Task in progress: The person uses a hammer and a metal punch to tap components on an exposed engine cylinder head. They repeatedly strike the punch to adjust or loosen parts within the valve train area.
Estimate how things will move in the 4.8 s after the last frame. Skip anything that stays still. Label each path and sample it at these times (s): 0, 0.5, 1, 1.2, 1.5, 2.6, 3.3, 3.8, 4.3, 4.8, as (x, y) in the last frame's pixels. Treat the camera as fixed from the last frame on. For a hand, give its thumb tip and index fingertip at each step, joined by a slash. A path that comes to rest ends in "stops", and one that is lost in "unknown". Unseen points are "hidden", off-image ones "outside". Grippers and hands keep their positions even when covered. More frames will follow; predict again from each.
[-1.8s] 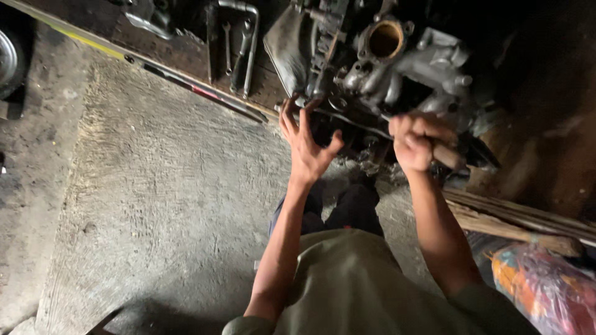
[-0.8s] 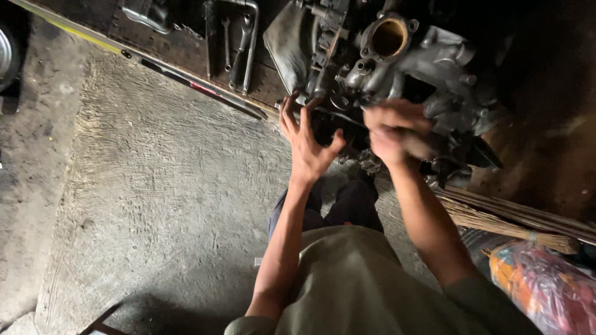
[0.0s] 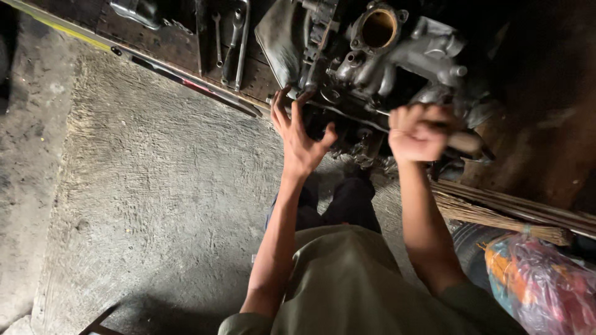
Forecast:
ratchet wrench with brown handle: (430, 126) (428, 122) (397, 130) (426, 111) (420, 97) (416, 138) (423, 122) (435, 119) (424, 123) (384, 144)
right hand: (423, 125)/(427, 131) (426, 121)/(430, 121) (383, 128)/(392, 134) (408, 110)/(421, 117) (408, 95)/(418, 106) (397, 134)/(409, 144) (405, 126)/(414, 128) (407, 114)/(410, 126) (416, 122)/(421, 122) (391, 175)/(383, 143)

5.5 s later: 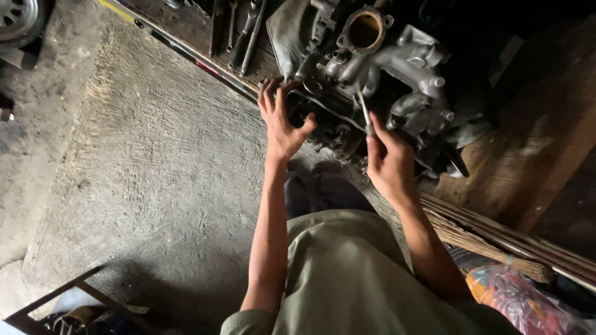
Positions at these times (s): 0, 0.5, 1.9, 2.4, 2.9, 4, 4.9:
ratchet wrench with brown handle: (372, 135) (373, 137) (375, 137) (359, 134) (360, 136) (378, 121) (414, 93)
left hand: (313, 119)/(294, 84) (316, 117)/(298, 80) (323, 116)/(298, 78) (323, 118)/(304, 79) (321, 119)/(303, 81) (328, 130)/(310, 92) (330, 134)/(313, 96)
right hand: (371, 138)/(372, 115) (374, 145)/(372, 120) (372, 142)/(372, 119) (367, 143)/(366, 120) (358, 143)/(359, 119) (380, 131)/(381, 109) (425, 89)/(454, 75)

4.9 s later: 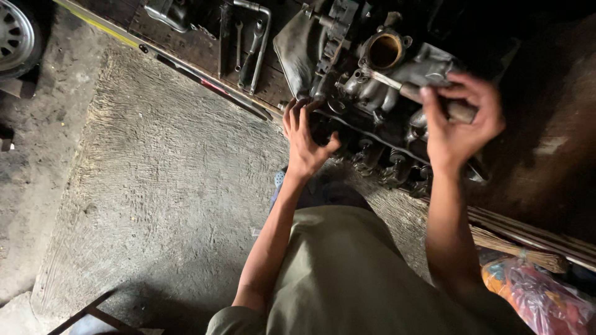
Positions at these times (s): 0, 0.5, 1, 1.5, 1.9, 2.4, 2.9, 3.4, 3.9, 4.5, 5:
ratchet wrench with brown handle: (417, 93) (400, 108) (432, 122) (450, 113) (413, 120) (435, 120) (392, 132) (374, 132) (384, 134) (382, 130) (391, 137)
left hand: (336, 139)/(318, 103) (338, 140)/(317, 105) (341, 141)/(321, 105) (338, 140)/(316, 105) (342, 142)/(319, 106) (344, 141)/(322, 106) (345, 145)/(317, 108) (347, 147)/(325, 110) (346, 145)/(318, 111) (348, 144)/(323, 109) (345, 148)/(323, 111)
right hand: (428, 89)/(454, 74) (418, 77)/(411, 99) (428, 108)/(430, 114) (445, 106)/(440, 112) (413, 103)/(418, 121) (428, 110)/(429, 123) (388, 121)/(394, 127) (364, 120)/(375, 133) (363, 124)/(375, 139) (381, 111)/(390, 129) (366, 124)/(381, 139)

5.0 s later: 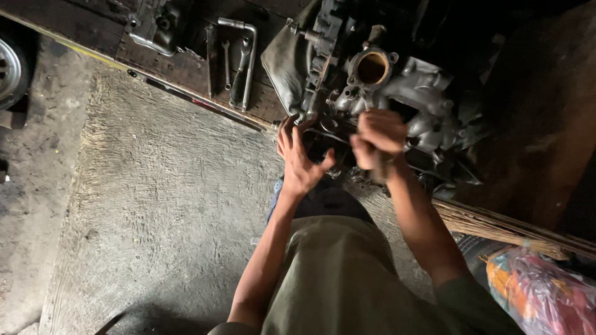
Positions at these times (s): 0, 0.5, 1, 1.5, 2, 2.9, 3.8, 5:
ratchet wrench with brown handle: (374, 141) (387, 138) (382, 134) (402, 125) (383, 124) (359, 138) (419, 119) (411, 133)
left hand: (333, 155)/(308, 120) (332, 153)/(308, 120) (333, 152)/(309, 117) (330, 152)/(306, 119) (332, 152)/(300, 118) (331, 148)/(302, 116) (325, 149)/(294, 119) (320, 144)/(285, 113)
right hand: (349, 131)/(365, 144) (376, 138)/(385, 142) (381, 126)/(386, 133) (386, 124)/(395, 127) (363, 119)/(372, 126) (369, 120)/(373, 122) (411, 115)/(416, 116) (395, 128)/(396, 133)

